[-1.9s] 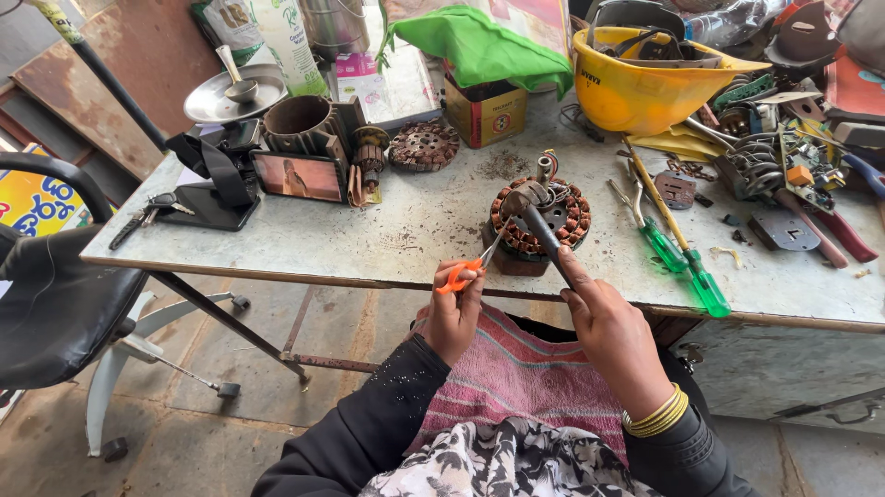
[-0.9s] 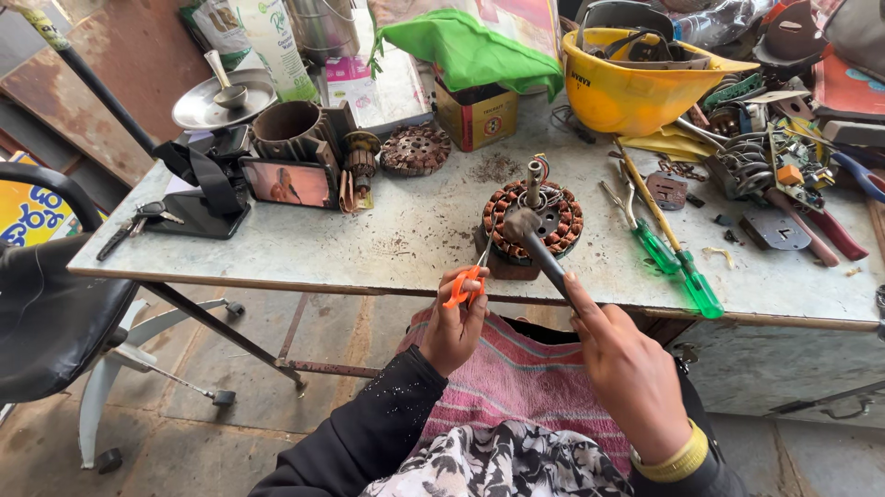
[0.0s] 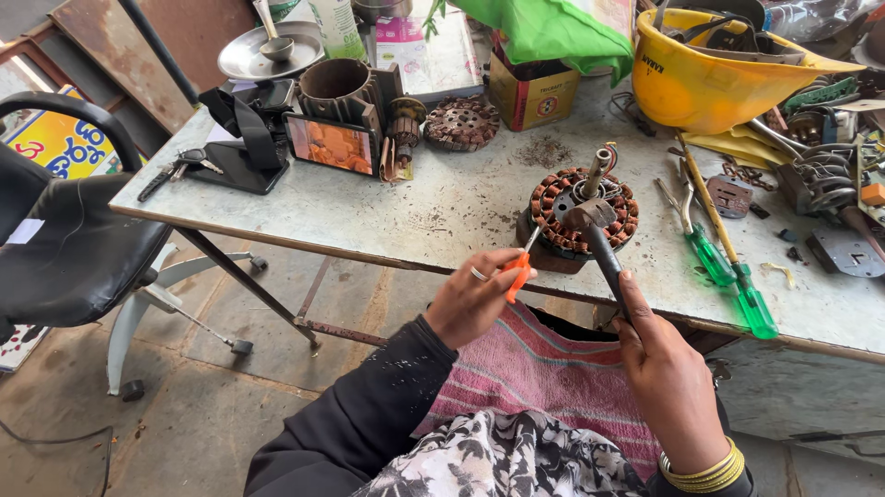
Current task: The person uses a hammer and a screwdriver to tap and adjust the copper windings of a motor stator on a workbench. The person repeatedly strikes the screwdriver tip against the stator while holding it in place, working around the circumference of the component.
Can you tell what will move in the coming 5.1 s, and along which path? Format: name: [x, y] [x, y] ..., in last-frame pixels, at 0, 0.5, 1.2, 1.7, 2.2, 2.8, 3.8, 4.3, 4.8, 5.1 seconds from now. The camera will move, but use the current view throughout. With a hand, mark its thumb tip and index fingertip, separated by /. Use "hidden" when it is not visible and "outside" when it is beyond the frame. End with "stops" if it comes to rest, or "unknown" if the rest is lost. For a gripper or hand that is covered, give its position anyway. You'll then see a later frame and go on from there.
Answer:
left hand: [508, 282]/[527, 265] [508, 272]/[495, 261] [464, 228]/[481, 223] [472, 241]/[516, 229] [470, 228]/[527, 221] [510, 241]/[530, 231] [495, 248]/[527, 245] [473, 236]/[509, 241] [528, 257]/[522, 247] [515, 242]/[513, 243]
right hand: [621, 331]/[629, 272] [617, 334]/[626, 274] [603, 332]/[611, 271] [607, 324]/[616, 267] [614, 319]/[623, 263] [609, 320]/[622, 266] [611, 321]/[624, 266] [617, 315]/[629, 259] stops

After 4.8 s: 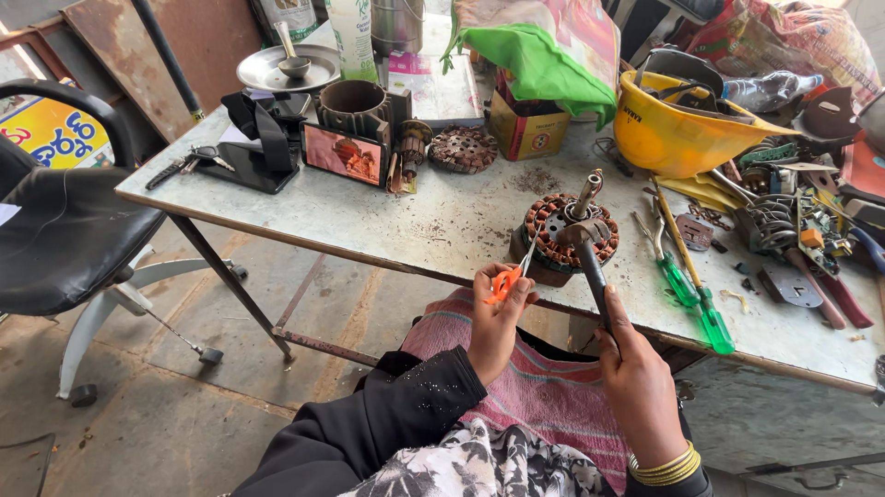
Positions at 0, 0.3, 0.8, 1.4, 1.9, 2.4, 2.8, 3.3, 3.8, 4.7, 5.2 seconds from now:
left hand: [517, 281]/[512, 272] [505, 266]/[503, 268] [504, 268]/[500, 262] [503, 296]/[505, 267] [505, 278]/[514, 273] [503, 270]/[515, 268] [515, 267]/[520, 267] [520, 270]/[523, 267] [519, 269]/[521, 267] [512, 277]/[517, 270] [520, 271]/[517, 276]
right hand: [600, 338]/[613, 286] [598, 338]/[611, 286] [592, 337]/[605, 287] [593, 338]/[607, 287] [601, 342]/[615, 291] [604, 338]/[618, 288] [607, 337]/[619, 287] [651, 335]/[678, 292] [642, 325]/[666, 279] [612, 342]/[620, 292] [648, 336]/[665, 287]

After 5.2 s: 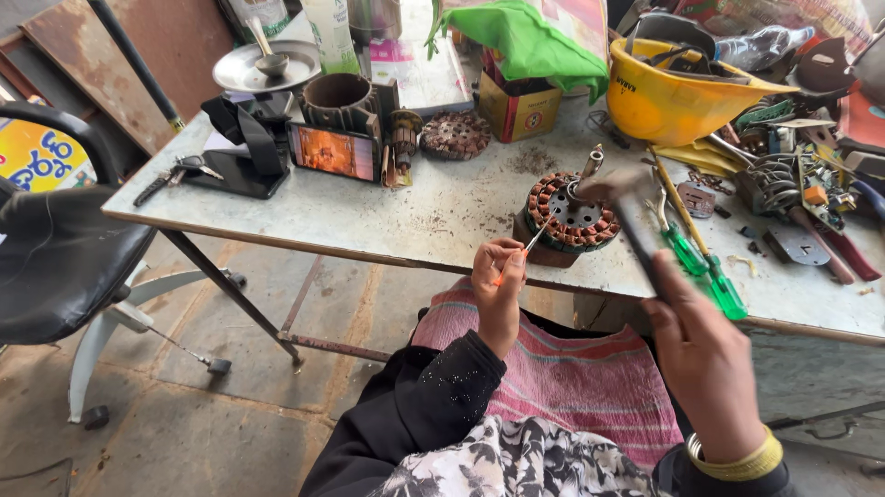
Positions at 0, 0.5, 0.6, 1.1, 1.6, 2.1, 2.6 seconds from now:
right hand: [653, 309]/[667, 259] [646, 306]/[656, 258] [683, 303]/[709, 253] [683, 292]/[716, 245] [684, 296]/[720, 251] [686, 299]/[718, 248] [660, 292]/[674, 239]

